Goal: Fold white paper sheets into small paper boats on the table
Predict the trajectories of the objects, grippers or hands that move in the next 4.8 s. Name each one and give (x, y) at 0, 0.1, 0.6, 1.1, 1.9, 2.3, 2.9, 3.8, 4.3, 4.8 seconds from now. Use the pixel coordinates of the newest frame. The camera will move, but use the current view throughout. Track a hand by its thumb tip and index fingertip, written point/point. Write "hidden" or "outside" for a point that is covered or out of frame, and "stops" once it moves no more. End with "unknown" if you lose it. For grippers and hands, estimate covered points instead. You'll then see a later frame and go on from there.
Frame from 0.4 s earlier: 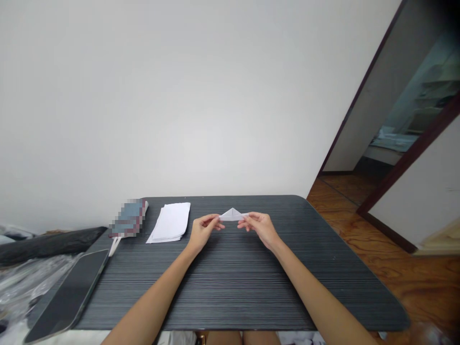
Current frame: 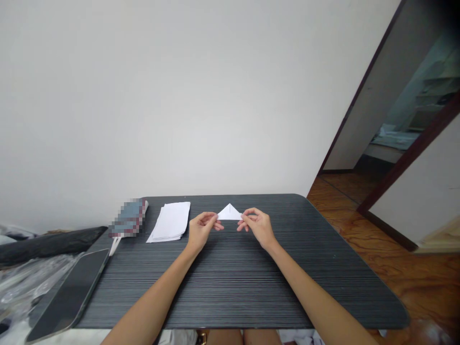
folded white paper boat: (230, 213) (232, 212) (230, 221) (233, 227) (229, 226) (228, 234) (235, 223) (229, 225) (234, 231) (229, 224)
left hand: (219, 217)/(218, 216) (222, 219)/(222, 216) (218, 219)/(221, 219) (223, 223)/(224, 224) (222, 223)/(226, 216) (231, 232)/(233, 224) (230, 229)/(236, 223) (228, 224)/(226, 220) (235, 233)/(232, 227) (230, 227)/(226, 216)
right hand: (242, 214)/(244, 215) (245, 212)/(245, 213) (241, 219)/(240, 221) (241, 220)/(239, 223) (239, 221)/(235, 222) (231, 227)/(232, 213) (234, 225)/(233, 230) (233, 229)/(225, 219) (235, 220)/(233, 223) (236, 224)/(233, 225)

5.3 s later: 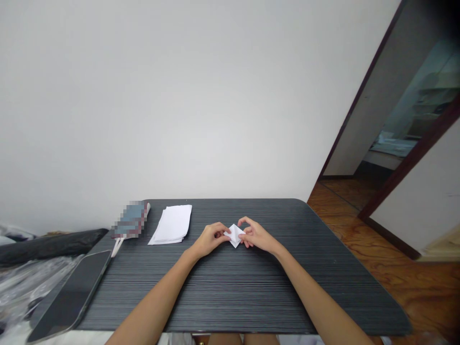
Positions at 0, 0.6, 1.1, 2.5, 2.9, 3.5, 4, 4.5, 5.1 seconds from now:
left hand: (231, 238)/(232, 234) (232, 233)/(233, 225) (231, 232)/(238, 225) (230, 227)/(227, 219) (229, 228)/(234, 229) (232, 232)/(231, 244) (234, 233)/(235, 242) (231, 228)/(237, 226) (227, 226)/(237, 227)
right hand: (239, 237)/(237, 228) (241, 227)/(239, 224) (241, 229)/(239, 227) (238, 227)/(241, 217) (241, 226)/(239, 222) (239, 234)/(237, 238) (237, 235)/(236, 239) (243, 231)/(234, 227) (245, 234)/(239, 236)

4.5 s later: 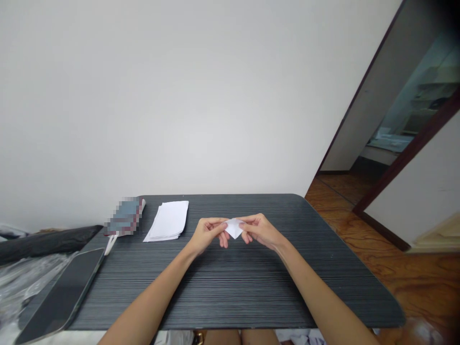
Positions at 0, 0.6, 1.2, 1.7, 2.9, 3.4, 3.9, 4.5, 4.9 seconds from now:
left hand: (228, 224)/(235, 222) (224, 222)/(234, 223) (227, 221)/(234, 231) (227, 223)/(232, 225) (233, 226)/(236, 235) (234, 227)/(234, 240) (235, 229)/(236, 242) (233, 230)/(237, 233) (236, 232)/(238, 224)
right hand: (240, 227)/(231, 223) (242, 230)/(236, 232) (244, 230)/(238, 234) (244, 228)/(238, 230) (239, 223)/(235, 229) (238, 226)/(234, 230) (234, 229)/(233, 232) (236, 225)/(235, 224) (234, 229)/(238, 214)

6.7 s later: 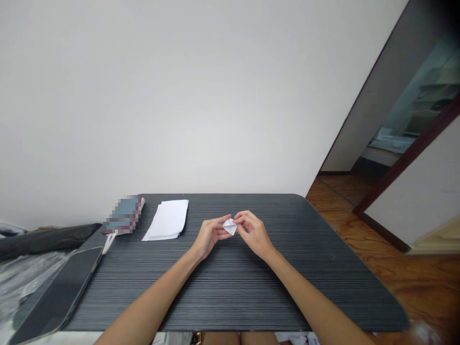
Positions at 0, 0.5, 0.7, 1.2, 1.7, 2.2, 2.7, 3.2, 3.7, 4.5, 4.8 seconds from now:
left hand: (226, 223)/(232, 216) (236, 232)/(229, 210) (238, 231)/(240, 235) (240, 235)/(242, 244) (232, 227)/(236, 230) (231, 229)/(237, 225) (225, 222)/(231, 223) (230, 236)/(236, 224) (230, 240)/(236, 230) (229, 228)/(230, 215) (230, 226)/(234, 227)
right hand: (237, 225)/(233, 226) (233, 226)/(232, 223) (234, 225)/(233, 226) (234, 222)/(233, 230) (233, 227)/(230, 231) (233, 229)/(228, 231) (241, 219)/(236, 221) (244, 232)/(234, 230) (242, 232)/(234, 236) (239, 227)/(244, 230) (237, 226)/(247, 229)

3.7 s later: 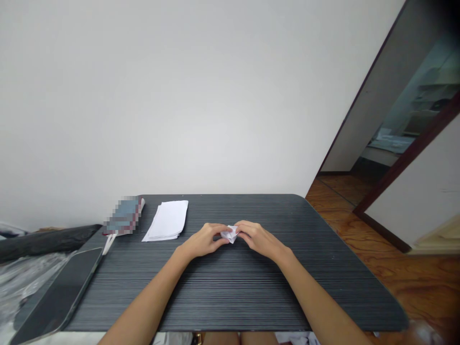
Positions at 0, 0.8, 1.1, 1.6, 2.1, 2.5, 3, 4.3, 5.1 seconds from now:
folded white paper boat: (231, 234) (231, 225) (231, 224) (233, 224) (231, 231) (232, 234) (235, 231) hidden (276, 217)
left hand: (229, 241)/(235, 231) (229, 229)/(229, 216) (229, 227)/(233, 227) (226, 221)/(232, 229) (232, 231)/(231, 236) (228, 232)/(230, 238) (223, 223)/(229, 223) (185, 232)/(187, 213) (179, 234)/(186, 222)
right hand: (241, 233)/(233, 236) (238, 228)/(244, 231) (236, 227)/(246, 229) (239, 219)/(245, 221) (230, 233)/(230, 232) (236, 227)/(234, 237) (240, 224)/(233, 231) unknown

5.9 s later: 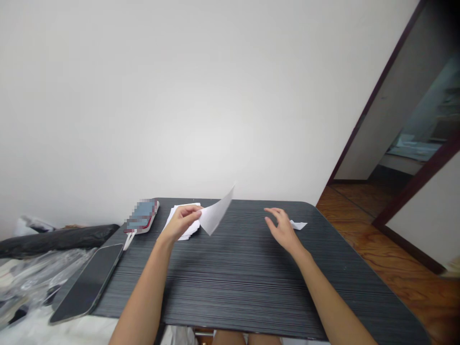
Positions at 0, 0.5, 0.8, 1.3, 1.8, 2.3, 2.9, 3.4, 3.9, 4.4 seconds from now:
white paper sheet: (215, 214) (241, 226) (233, 258) (237, 244) (242, 244) (244, 243) (239, 240) (235, 231) (239, 237) (232, 236)
left hand: (202, 213)/(204, 215) (218, 218)/(221, 219) (234, 235)/(236, 240) (233, 225)/(234, 221) (235, 226)/(235, 222) (236, 225)/(235, 222) (231, 221)/(230, 220) (222, 215)/(222, 213) (233, 227)/(243, 222) (225, 221)/(222, 225)
right hand: (268, 218)/(265, 210) (259, 218)/(257, 219) (238, 242)/(235, 247) (246, 228)/(245, 225) (248, 225)/(249, 227) (249, 226)/(249, 226) (247, 227)/(242, 230) (243, 231)/(240, 235) (243, 231)/(238, 233) (246, 228)/(242, 233)

